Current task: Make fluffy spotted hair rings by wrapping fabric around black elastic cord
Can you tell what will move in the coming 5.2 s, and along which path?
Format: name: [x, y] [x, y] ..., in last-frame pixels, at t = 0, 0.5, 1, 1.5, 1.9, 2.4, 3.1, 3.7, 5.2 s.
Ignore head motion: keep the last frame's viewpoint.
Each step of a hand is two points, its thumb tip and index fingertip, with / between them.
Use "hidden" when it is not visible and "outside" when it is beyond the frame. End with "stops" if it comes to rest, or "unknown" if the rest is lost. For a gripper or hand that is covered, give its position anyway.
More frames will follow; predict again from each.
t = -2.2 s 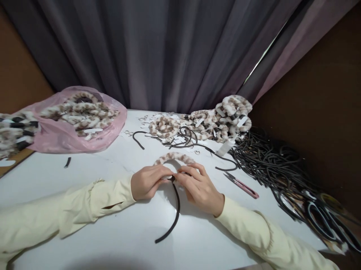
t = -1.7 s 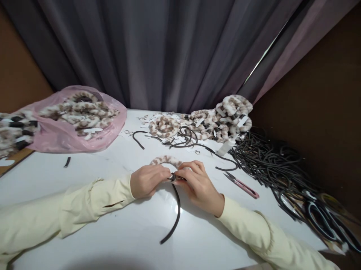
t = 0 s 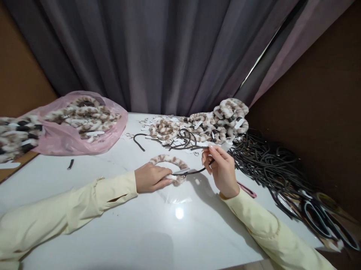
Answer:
fluffy spotted hair ring: [169, 167] [166, 122] [153, 94] [160, 176] [157, 178] [153, 178] [154, 176] [152, 182] [154, 181]
black elastic cord: [198, 171] [203, 153] [203, 163] [192, 161] [187, 165] [189, 166] [189, 167] [188, 166] [183, 164]
left hand: [170, 181]/[171, 175] [185, 120]/[175, 120] [169, 80]/[168, 92] [175, 188]/[171, 196] [173, 184]/[170, 196] [171, 182]/[166, 185] [173, 193]/[168, 189] [171, 183]/[167, 191] [174, 186]/[170, 187]
right hand: [210, 146]/[205, 153] [216, 143]/[211, 136] [213, 147]/[207, 134] [186, 177]/[183, 177] [175, 188]/[171, 191] [178, 186]/[172, 191] [180, 186]/[171, 191] [182, 188]/[172, 194] [184, 184]/[172, 189]

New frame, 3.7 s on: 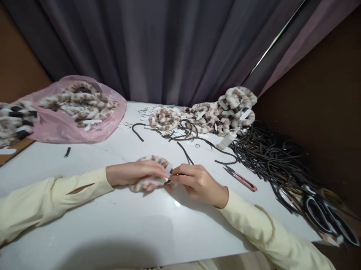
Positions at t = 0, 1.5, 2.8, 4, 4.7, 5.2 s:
fluffy spotted hair ring: [151, 173] [153, 171] [156, 169] [166, 162] [145, 159] [149, 162]
black elastic cord: [188, 157] [183, 155] [184, 155] [162, 146] [153, 136] [159, 146]
left hand: [170, 174]/[166, 182] [173, 177]/[169, 178] [177, 180]/[168, 178] [166, 162]/[165, 166] [153, 150]/[151, 141] [155, 154]/[153, 145]
right hand: [182, 179]/[170, 185] [184, 176]/[171, 180] [185, 173]/[175, 178] [180, 144]/[165, 140] [171, 169]/[155, 152] [165, 162]/[156, 154]

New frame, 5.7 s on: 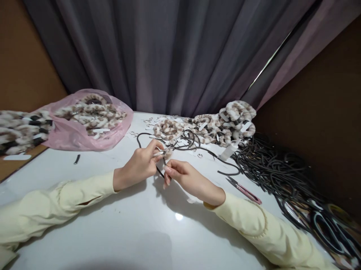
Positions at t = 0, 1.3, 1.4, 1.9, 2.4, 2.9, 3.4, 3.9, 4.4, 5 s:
fluffy spotted hair ring: [162, 157] [167, 163] [156, 168] [156, 170] [161, 157] [166, 161] [173, 184] [172, 176] [161, 178] [157, 172]
black elastic cord: [162, 173] [172, 150] [168, 155] [167, 159] [164, 167] [171, 156] [177, 173] [178, 181] [173, 166] [165, 174]
left hand: [155, 156]/[162, 151] [166, 158]/[165, 161] [164, 160]/[161, 161] [164, 155]/[163, 156] [150, 159]/[164, 154] [162, 157]/[166, 158] [163, 173]/[171, 180] [163, 180]/[182, 182] [166, 161]/[163, 164] [164, 155]/[163, 155]
right hand: [164, 167]/[170, 177] [179, 153]/[175, 150] [175, 163]/[170, 165] [162, 165]/[159, 171] [168, 173]/[174, 184] [184, 161]/[176, 164] [175, 158]/[183, 169] [169, 167]/[175, 178] [179, 160]/[172, 162] [163, 166]/[164, 178]

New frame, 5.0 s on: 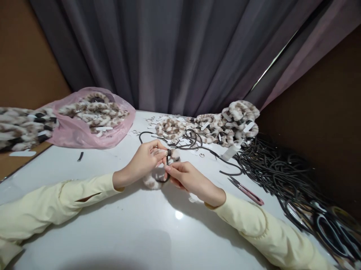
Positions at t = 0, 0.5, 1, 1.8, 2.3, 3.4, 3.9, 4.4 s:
fluffy spotted hair ring: [160, 171] [169, 165] [173, 174] [173, 178] [164, 176] [170, 171] [183, 161] [174, 156]
black elastic cord: [168, 173] [167, 195] [180, 159] [184, 176] [173, 160] [172, 157] [182, 147] [178, 143]
left hand: [167, 154]/[166, 154] [157, 161]/[158, 163] [161, 167]/[170, 169] [169, 168]/[177, 165] [168, 157]/[170, 158] [170, 186]/[156, 193] [169, 187]/[164, 188] [167, 178]/[164, 182]
right hand: [165, 165]/[166, 177] [171, 180]/[178, 188] [189, 161]/[184, 165] [169, 168]/[172, 170] [174, 164]/[171, 156] [183, 178]/[179, 183] [185, 183]/[182, 182] unknown

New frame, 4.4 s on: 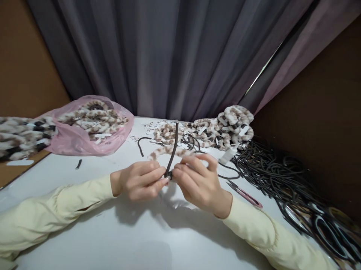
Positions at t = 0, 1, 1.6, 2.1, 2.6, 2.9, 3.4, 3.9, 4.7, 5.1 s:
fluffy spotted hair ring: [171, 161] [164, 171] [165, 166] [164, 162] [166, 164] [169, 165] [166, 164] [163, 163] [171, 166] [167, 66]
black elastic cord: [175, 149] [168, 176] [166, 175] [172, 171] [174, 171] [183, 166] [183, 183] [170, 189] [249, 110] [252, 115]
left hand: [165, 183]/[161, 187] [169, 186]/[177, 172] [171, 183]/[176, 165] [167, 175]/[166, 173] [168, 176]/[174, 165] [169, 177]/[170, 173] [166, 173]/[172, 166] [166, 171]/[170, 166] [188, 136]/[182, 141] [175, 52]/[177, 74]

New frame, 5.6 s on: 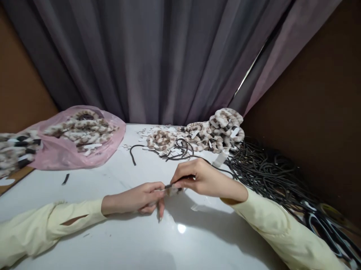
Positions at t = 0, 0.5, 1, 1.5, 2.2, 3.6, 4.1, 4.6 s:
fluffy spotted hair ring: [168, 191] [156, 187] [151, 193] [152, 190] [153, 190] [163, 182] [147, 187] [147, 192]
black elastic cord: [174, 185] [180, 170] [180, 168] [178, 168] [178, 166] [170, 172] [177, 169] [176, 170]
left hand: [168, 190]/[168, 200] [166, 199]/[169, 199] [167, 185]/[168, 196] [171, 193]/[164, 192] [172, 192]/[164, 190] [165, 182]/[161, 185] [155, 183]/[155, 176] [159, 185]/[158, 180]
right hand: [174, 184]/[172, 189] [169, 199]/[164, 203] [172, 192]/[170, 196] [173, 189]/[169, 191] [173, 184]/[167, 190] [178, 180]/[168, 179] [169, 191]/[160, 181] [163, 191]/[159, 188]

